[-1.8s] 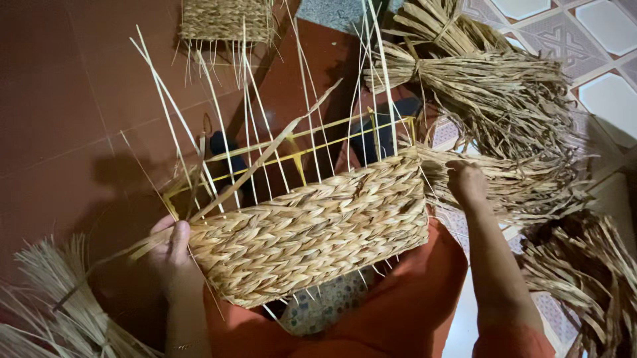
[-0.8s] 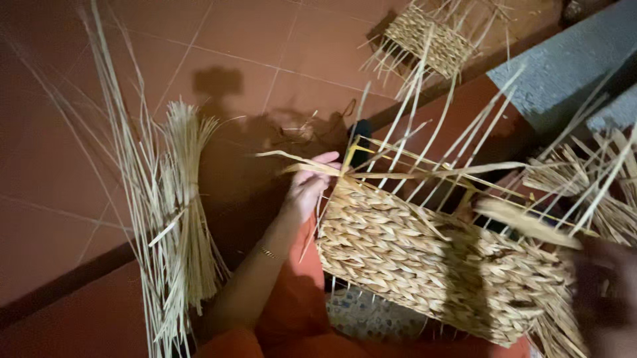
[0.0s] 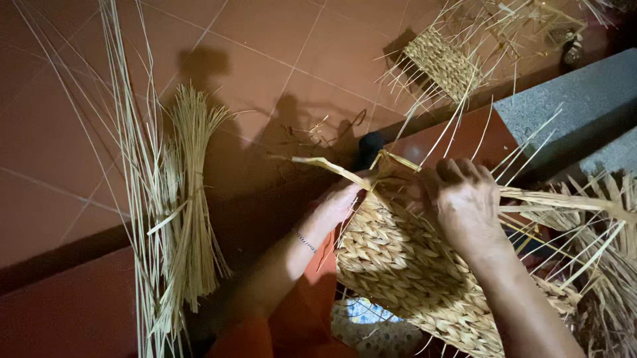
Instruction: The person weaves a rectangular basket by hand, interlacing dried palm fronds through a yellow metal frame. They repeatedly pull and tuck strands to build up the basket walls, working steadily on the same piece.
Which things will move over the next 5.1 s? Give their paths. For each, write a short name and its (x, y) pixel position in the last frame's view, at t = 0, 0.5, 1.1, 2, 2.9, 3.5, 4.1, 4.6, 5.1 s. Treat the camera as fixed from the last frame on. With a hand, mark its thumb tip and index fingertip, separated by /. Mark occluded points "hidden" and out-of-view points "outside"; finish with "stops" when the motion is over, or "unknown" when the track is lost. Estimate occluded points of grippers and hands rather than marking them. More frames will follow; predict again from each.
woven basket on yellow metal frame: (443, 266) (440, 266) (443, 269) (451, 273) stops
dried palm frond strand: (532, 197) (507, 202) (438, 205) (272, 184) (390, 219) (396, 219) (522, 232) (492, 251) (431, 234)
left hand: (371, 178)/(378, 178) (368, 177)/(381, 178) (302, 159)/(313, 156) (178, 174)/(199, 177) (363, 186)/(383, 172) (385, 190)/(382, 187) (389, 214)/(380, 198) (376, 202)/(381, 200) (384, 188)/(392, 166)
right hand: (416, 191)/(424, 175) (422, 199)/(415, 190) (436, 216)/(438, 213) (378, 201)/(371, 181) (407, 256)/(393, 222) (433, 247)/(407, 213) (431, 209)/(429, 210) (414, 212)/(426, 206) (441, 229)/(445, 230)

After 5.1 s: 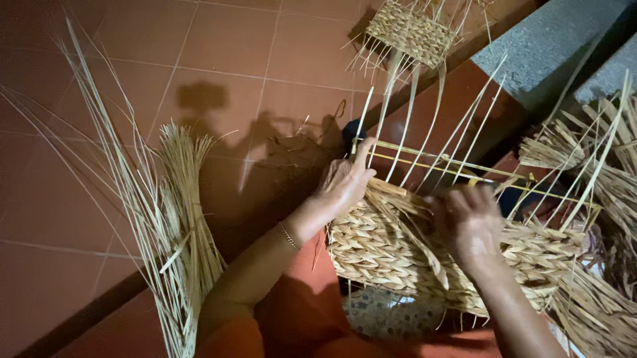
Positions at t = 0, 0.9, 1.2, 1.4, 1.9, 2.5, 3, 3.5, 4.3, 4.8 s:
dried palm frond strand: (423, 206) (401, 199) (406, 211) (409, 220) (417, 242) (420, 253) (402, 208) (512, 197) (501, 218) (468, 219)
left hand: (368, 172)/(370, 149) (365, 193)/(388, 177) (381, 209)/(385, 190) (393, 206)/(378, 193) (374, 194)/(383, 188) (380, 181)/(383, 170) (389, 181)/(394, 181) (391, 212)/(395, 189) (385, 188)/(390, 188) (384, 178)/(400, 166)
right hand: (432, 199)/(437, 198) (408, 212)/(402, 194) (415, 190)/(402, 180) (409, 194)/(406, 192) (405, 199)/(416, 188) (417, 201)/(429, 206) (421, 219)/(415, 206) (427, 195)/(416, 184) (435, 206)/(430, 191) (490, 230)/(500, 219)

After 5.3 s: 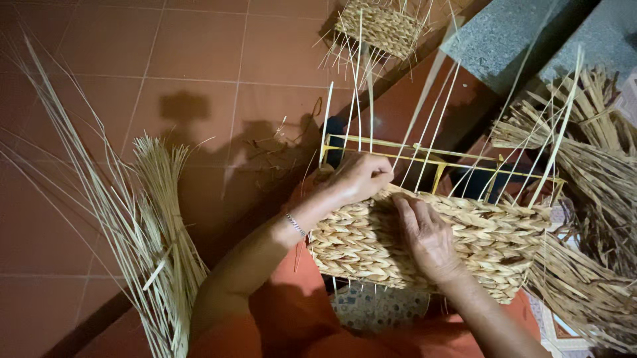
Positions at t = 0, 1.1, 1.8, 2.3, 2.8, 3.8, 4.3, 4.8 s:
left hand: (387, 174)/(387, 178) (380, 190)/(383, 189) (380, 175)/(387, 156) (379, 196)/(399, 184) (397, 181)/(399, 183) (389, 180)/(400, 176) (392, 199)/(421, 174) (399, 197)/(415, 178)
right hand: (419, 216)/(399, 188) (402, 184)/(414, 184) (409, 219)/(431, 208) (438, 203)/(433, 192) (441, 187)/(451, 185) (422, 221)/(422, 203) (431, 206)/(430, 197) (439, 198)/(433, 186)

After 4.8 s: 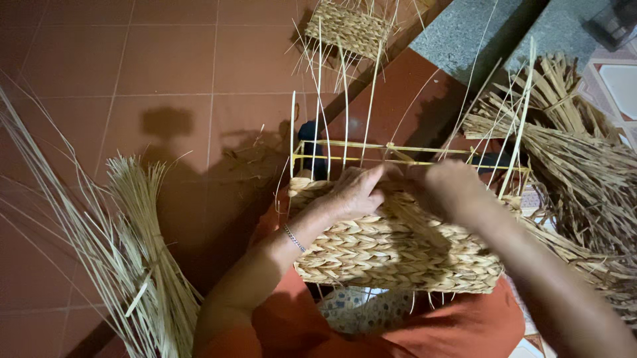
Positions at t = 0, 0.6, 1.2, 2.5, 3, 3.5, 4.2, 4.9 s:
woven basket on yellow metal frame: (401, 227) (397, 226) (385, 236) (372, 234) (391, 230) stops
left hand: (380, 194)/(394, 173) (380, 191)/(381, 186) (377, 181)/(380, 175) (360, 190)/(360, 186) (367, 200)/(367, 201) (375, 181)/(376, 180) (381, 195)/(385, 184) (378, 198)/(380, 184)
right hand: (418, 190)/(411, 180) (397, 186)/(408, 184) (483, 208)/(485, 211) (552, 208)/(551, 208) (399, 197)/(409, 198) (394, 196)/(402, 191) (421, 189)/(428, 168) (396, 179)/(393, 179)

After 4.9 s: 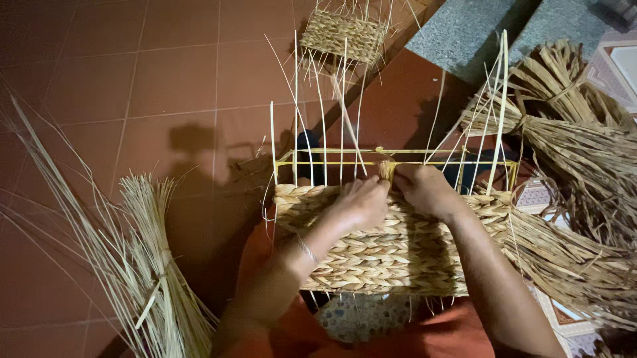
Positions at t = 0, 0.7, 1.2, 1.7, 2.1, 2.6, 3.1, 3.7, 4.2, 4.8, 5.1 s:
woven basket on yellow metal frame: (392, 231) (388, 233) (378, 236) (368, 235) (374, 235) (372, 238) (371, 237) (371, 238) (373, 233) (382, 234) (388, 235)
dried palm frond strand: hidden hidden hidden hidden hidden hidden hidden hidden (542, 239) (495, 228) (487, 223)
left hand: (376, 201)/(379, 186) (379, 193)/(375, 206) (388, 220)/(392, 205) (388, 226)/(386, 210) (380, 226)/(387, 217) (369, 232)/(379, 226) (373, 228)/(379, 225) (378, 230)/(385, 225) (378, 228)/(385, 222) (384, 222)/(393, 217) (378, 229)/(389, 219)
right hand: (394, 180)/(392, 181) (421, 209)/(424, 211) outside outside outside (480, 259)/(488, 250) (504, 251)/(516, 247) (471, 232)/(476, 224) (550, 220)/(543, 229) (425, 209)/(426, 203) (395, 197)/(401, 196)

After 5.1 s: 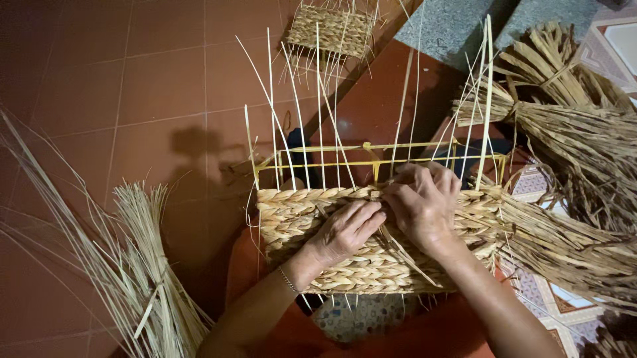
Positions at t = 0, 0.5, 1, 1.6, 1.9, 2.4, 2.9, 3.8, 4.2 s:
dried palm frond strand: (478, 214) (487, 217) (501, 216) (549, 154) (511, 199) (498, 223) (501, 210) hidden hidden
left hand: (369, 224)/(379, 214) (379, 194)/(388, 186) (379, 190)/(383, 155) (388, 192)/(393, 161) (389, 182)/(392, 168) (382, 184)/(381, 189) (382, 178)/(387, 168) (387, 214)/(396, 190) (399, 194)/(400, 194)
right hand: (384, 192)/(390, 190) (411, 183)/(414, 172) (441, 211)/(421, 164) (422, 178)/(411, 175) (414, 182)/(410, 179) (408, 180)/(424, 190) (429, 214)/(433, 210) (432, 191)/(434, 189) (423, 189)/(417, 188)

